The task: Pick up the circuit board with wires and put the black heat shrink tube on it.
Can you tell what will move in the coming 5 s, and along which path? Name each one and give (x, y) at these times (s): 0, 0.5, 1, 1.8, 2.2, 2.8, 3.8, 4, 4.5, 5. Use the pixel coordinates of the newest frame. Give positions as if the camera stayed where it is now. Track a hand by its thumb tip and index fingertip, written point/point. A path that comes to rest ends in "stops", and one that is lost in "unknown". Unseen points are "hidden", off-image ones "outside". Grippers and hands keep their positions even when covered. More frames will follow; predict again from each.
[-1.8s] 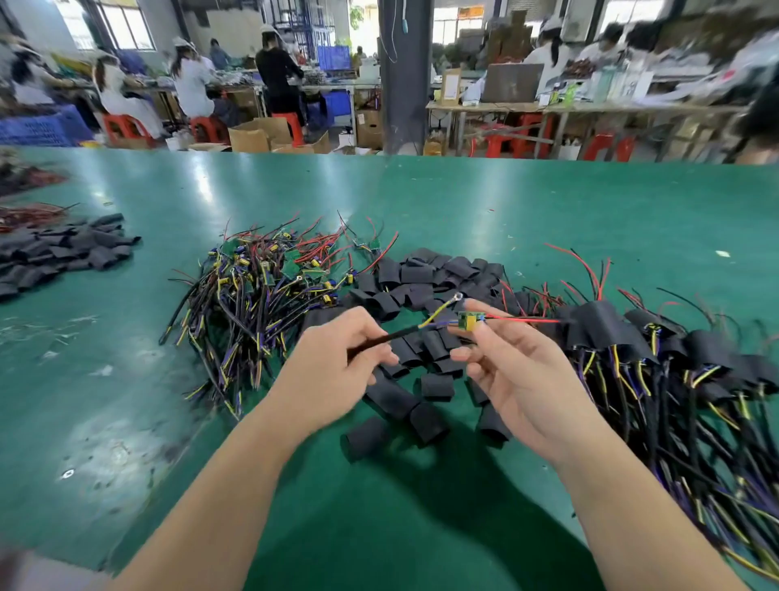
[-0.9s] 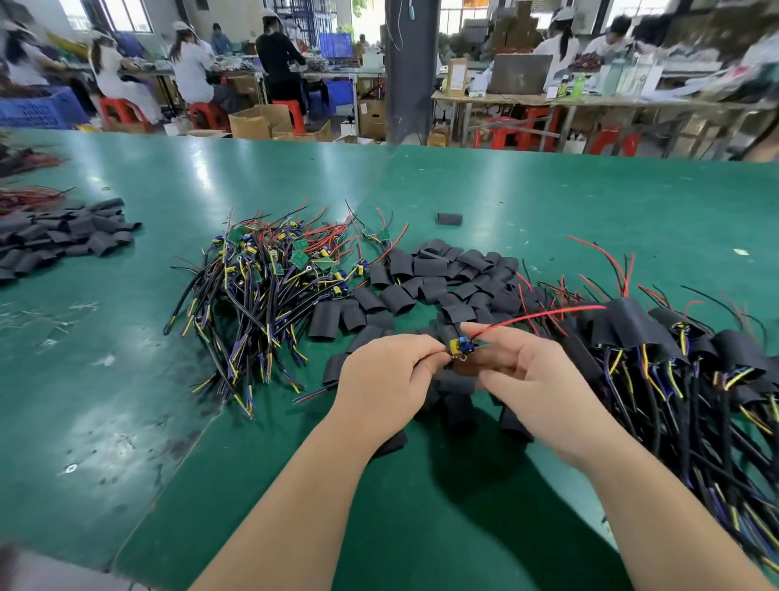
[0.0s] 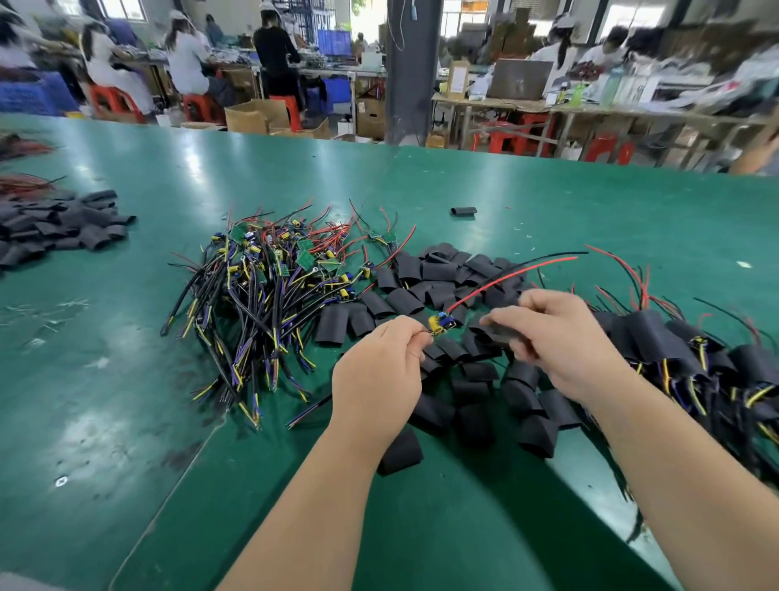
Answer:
circuit board with wires: (441, 322) (452, 335) (453, 342) (493, 356) (489, 358) (490, 362) (683, 320) (677, 334) hidden hidden
black heat shrink tube: (502, 329) (645, 306) (627, 301) (532, 348) (525, 353) (512, 359) (684, 313) (680, 332) hidden hidden
left hand: (419, 330)/(423, 340) (428, 341)/(434, 351) (432, 347)/(438, 358) (465, 357)/(469, 367) (465, 360)/(461, 367) (466, 362)/(467, 370) (333, 333)/(329, 301) (291, 328)/(262, 298) (263, 302)/(255, 299) (419, 357)/(430, 364)
right hand: (492, 316)/(537, 323) (644, 307)/(651, 299) (648, 307)/(625, 290) (522, 368)/(522, 327) (525, 359)/(519, 348) (511, 368)/(507, 358) (680, 309)/(703, 290) (652, 324)/(665, 293) (609, 333)/(600, 314) (557, 336)/(535, 299)

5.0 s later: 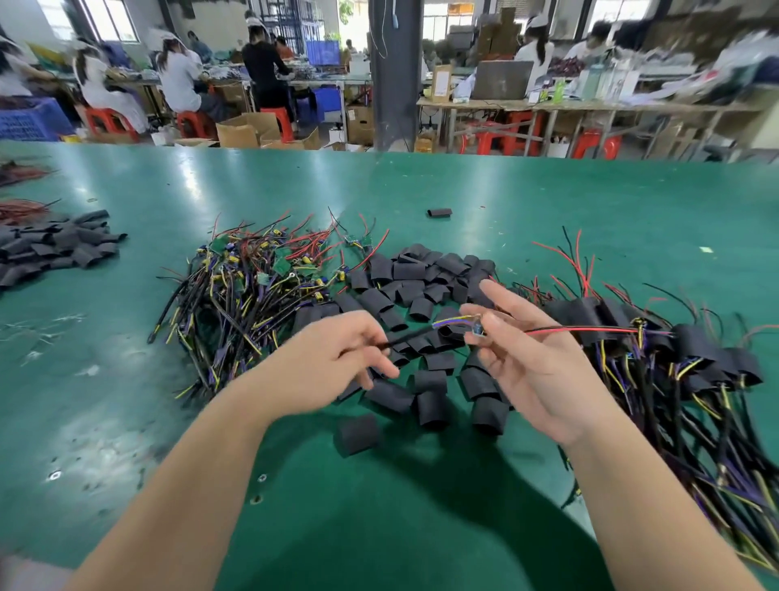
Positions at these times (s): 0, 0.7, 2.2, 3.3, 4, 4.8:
circuit board with wires: (476, 325) (445, 338) (375, 306) (422, 319) (437, 332) hidden
black heat shrink tube: hidden hidden (536, 297) (464, 314) (449, 329) hidden
left hand: (374, 349)/(382, 355) (421, 338)/(425, 345) (340, 306)/(351, 309) (387, 321)/(400, 328) (413, 335)/(425, 332) (291, 349)/(270, 316)
right hand: (489, 323)/(476, 291) (442, 342)/(451, 325) (548, 295)/(538, 294) (469, 327)/(477, 317) (458, 331)/(471, 336) (590, 307)/(634, 264)

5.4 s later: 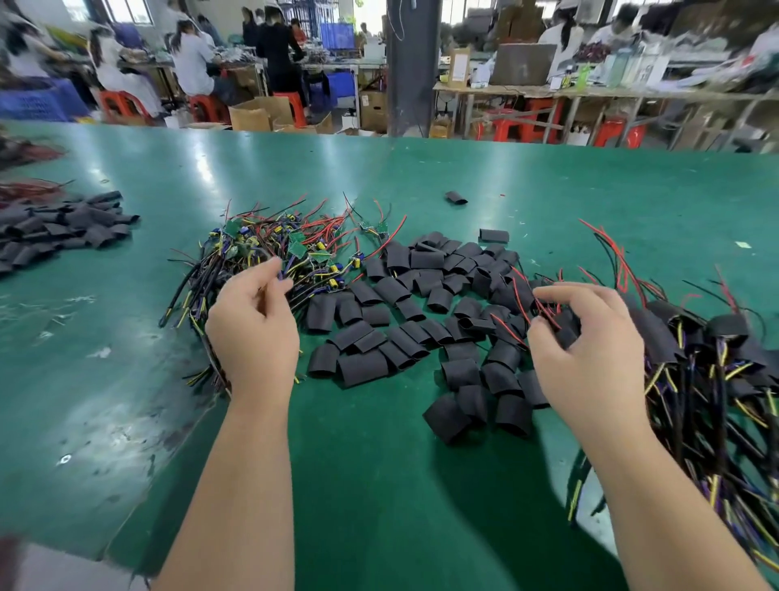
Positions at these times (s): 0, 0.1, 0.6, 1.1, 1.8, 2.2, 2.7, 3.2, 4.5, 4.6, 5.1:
circuit board with wires: hidden hidden hidden hidden (459, 335) (396, 299) (413, 295) (454, 320) (433, 327) (433, 327) (459, 333)
black heat shrink tube: hidden hidden hidden hidden hidden hidden (458, 356) (476, 342) (605, 279) (596, 286) (509, 317)
left hand: (272, 283)/(283, 259) (284, 284)/(301, 259) (270, 311)/(276, 341) (255, 281)/(256, 306) (409, 350)/(410, 371) (381, 306)/(378, 325) (443, 334)/(391, 326) (483, 361)/(450, 350) (413, 323)/(404, 353) (413, 322)/(406, 352) (432, 340)/(448, 341)
right hand: (540, 319)/(530, 293) (527, 324)/(511, 305) (495, 339)/(476, 335) (490, 340)/(471, 336) (461, 334)/(469, 333) (432, 388)/(443, 371) (458, 356)/(451, 353) (487, 316)/(438, 341) (626, 272)/(597, 262) (594, 280)/(589, 261) (501, 329)/(501, 300)

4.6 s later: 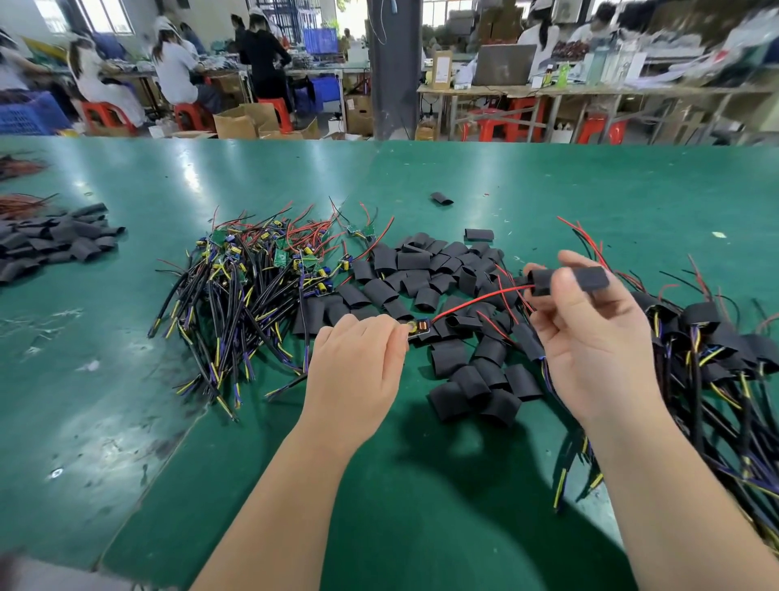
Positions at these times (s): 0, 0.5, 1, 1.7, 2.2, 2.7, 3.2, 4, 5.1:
circuit board with wires: (417, 327) (442, 330) (441, 340) (540, 290) hidden hidden hidden hidden hidden
black heat shrink tube: (570, 280) (488, 313) (478, 329) (547, 280) hidden hidden hidden hidden hidden
circuit board with wires: hidden hidden hidden hidden hidden (519, 295) (454, 344) (441, 338) (373, 293)
left hand: (397, 322)/(392, 352) (417, 339)/(431, 339) (422, 343)/(435, 360) (350, 316)/(352, 302) (303, 319)/(303, 349) (389, 345)/(394, 350) (429, 367)/(437, 334) (415, 335)/(428, 350) (341, 310)/(354, 306)
right hand: (567, 274)/(563, 256) (480, 325)/(481, 298) (460, 357)/(470, 323) (535, 285)/(563, 259) (511, 330)/(509, 310) (520, 289)/(506, 269) (462, 331)/(446, 327) (452, 345)/(447, 330) (361, 319)/(370, 328)

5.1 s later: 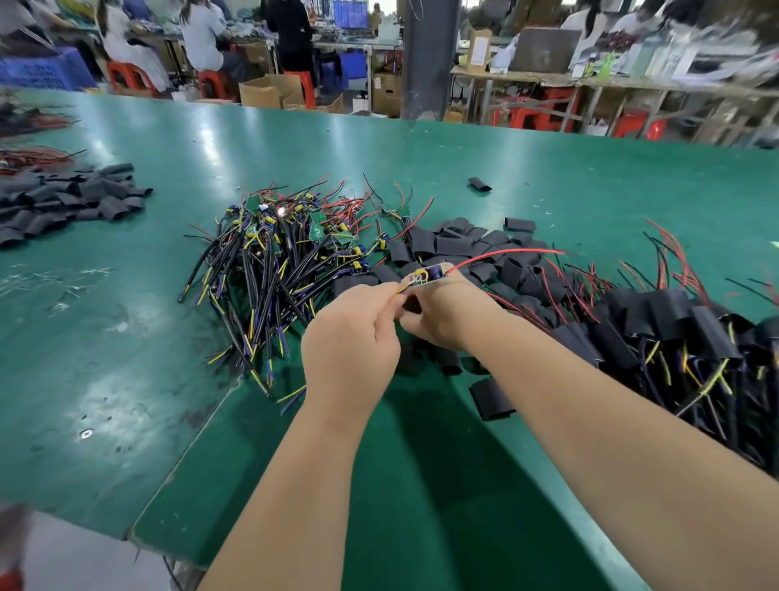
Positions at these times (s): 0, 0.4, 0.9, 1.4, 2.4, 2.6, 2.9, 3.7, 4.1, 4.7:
circuit board with wires: (425, 275) (437, 277) (446, 286) (452, 290) (493, 311) (497, 316) (497, 322) (540, 302) hidden hidden
black heat shrink tube: hidden (570, 281) (630, 283) (634, 281) (550, 314) (547, 315) (533, 319) (553, 295) hidden hidden
left hand: (390, 291)/(402, 288) (397, 294)/(409, 288) (405, 300)/(422, 293) (412, 305)/(429, 299) (447, 314)/(459, 313) (462, 322)/(468, 328) (465, 325)/(458, 340) (477, 322)/(463, 365) (401, 297)/(419, 321) (330, 300)/(317, 264)
right hand: (401, 302)/(412, 313) (556, 291)/(547, 263) (656, 287)/(627, 279) (658, 284)/(638, 276) (549, 323)/(549, 299) (543, 319)/(533, 305) (532, 329)/(519, 298) (550, 305)/(566, 283) (685, 301)/(695, 278) (560, 365)/(566, 359)

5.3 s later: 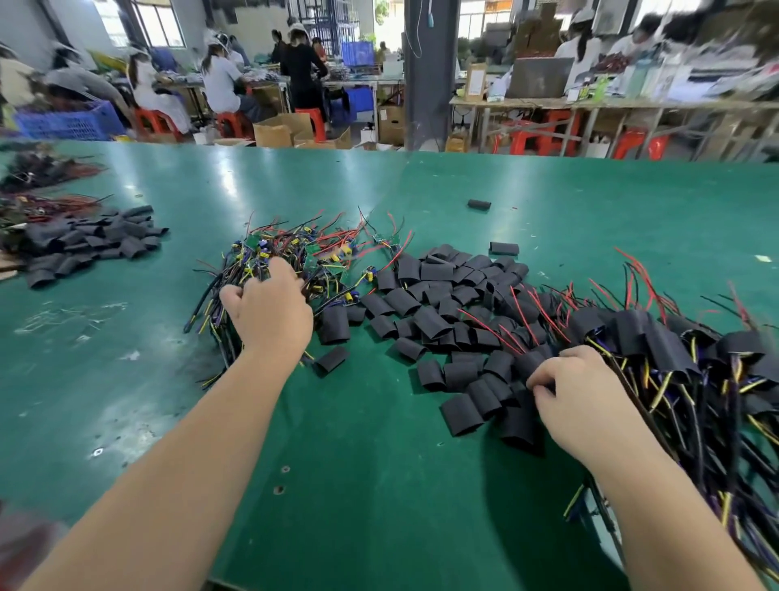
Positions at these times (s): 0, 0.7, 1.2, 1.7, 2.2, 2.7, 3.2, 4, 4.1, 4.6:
circuit board with wires: hidden (488, 341) (446, 329) (429, 324) (426, 322) (430, 326) (441, 342) (443, 342) (448, 347) (452, 338)
black heat shrink tube: hidden hidden hidden hidden (585, 314) (595, 300) (482, 332) (481, 342) (472, 350) (476, 344)
left hand: (284, 289)/(287, 278) (454, 348)/(460, 339) (419, 343)/(423, 343) (397, 333)/(410, 331) (387, 330)/(400, 322) (390, 332)/(404, 329) (413, 337)/(421, 335) (414, 342)/(425, 341) (417, 344)/(425, 345) (422, 337)/(432, 330)
right hand: (545, 387)/(527, 386) (497, 342)/(496, 328) (455, 334)/(438, 320) (432, 326)/(447, 291) (597, 310)/(585, 316) (619, 299)/(581, 299) (479, 345)/(494, 326) (480, 347)/(475, 332) (468, 354)/(467, 343) (487, 340)/(473, 334)

